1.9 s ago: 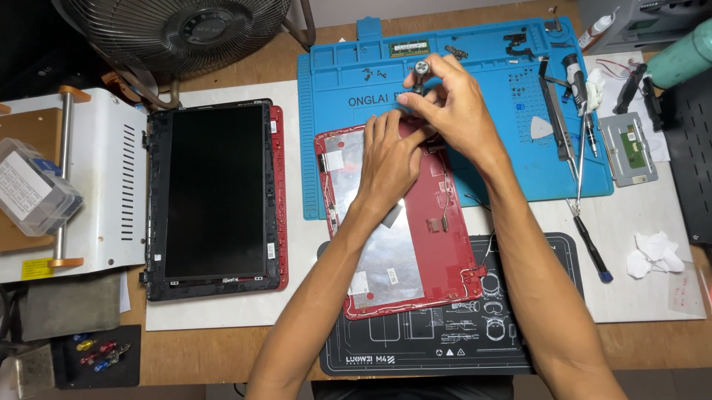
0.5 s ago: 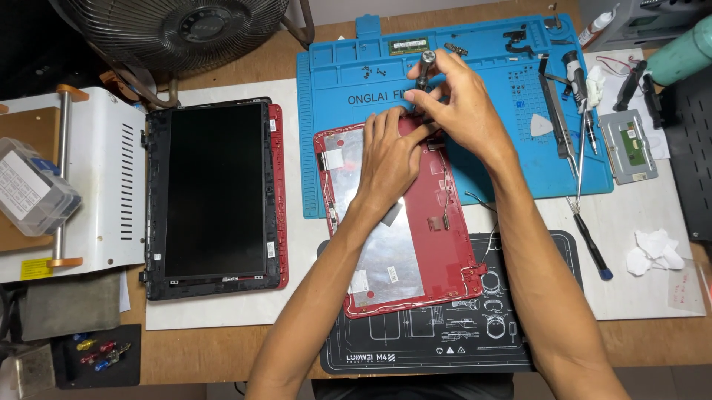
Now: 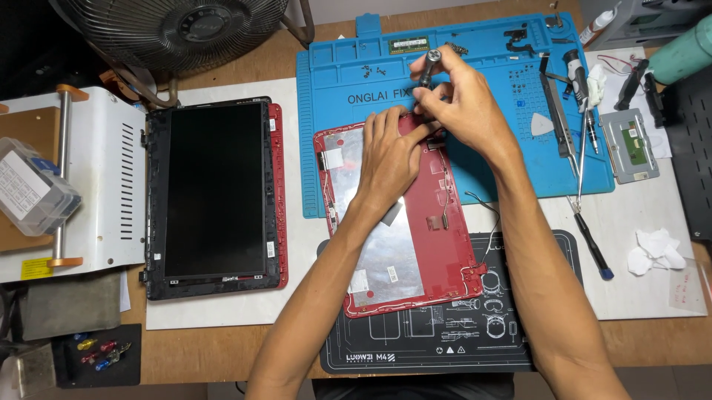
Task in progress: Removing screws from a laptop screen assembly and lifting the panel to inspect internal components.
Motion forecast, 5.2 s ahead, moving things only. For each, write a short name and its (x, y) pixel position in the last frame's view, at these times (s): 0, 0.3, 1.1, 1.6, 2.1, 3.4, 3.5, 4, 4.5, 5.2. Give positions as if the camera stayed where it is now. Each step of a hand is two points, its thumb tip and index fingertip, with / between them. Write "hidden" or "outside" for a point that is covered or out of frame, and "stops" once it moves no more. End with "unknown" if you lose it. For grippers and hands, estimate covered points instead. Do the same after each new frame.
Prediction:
black precision screwdriver with silver cap: (425, 80) (428, 80) (575, 42) (554, 49) (546, 52) (553, 49) (555, 49) (550, 51) (546, 52) (541, 52)
right hand: (419, 91)/(415, 73) (418, 92)/(414, 83) (560, 47)/(561, 38) (546, 61)/(540, 49) (534, 64)/(530, 55) (543, 60)/(541, 50) (545, 59)/(543, 47) (540, 60)/(538, 51) (535, 63)/(534, 53) (531, 64)/(533, 55)

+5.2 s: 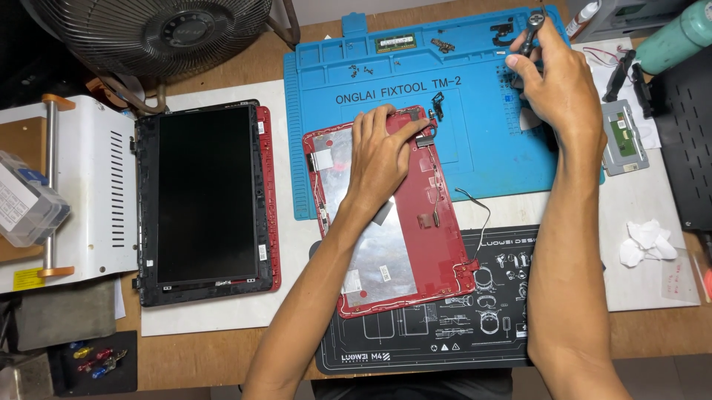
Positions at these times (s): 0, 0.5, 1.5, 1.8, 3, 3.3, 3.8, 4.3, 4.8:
black precision screwdriver with silver cap: (525, 47) (532, 43) (521, 44) (500, 54) (493, 56) (494, 56) (520, 39) (573, 31) (554, 42)
right hand: (515, 58)/(517, 49) (522, 52)/(520, 43) (508, 59)/(508, 49) (485, 67)/(494, 65) (477, 70)/(482, 67) (478, 70)/(483, 67) (504, 54)/(509, 44) (559, 34)/(566, 22) (532, 49)/(547, 40)

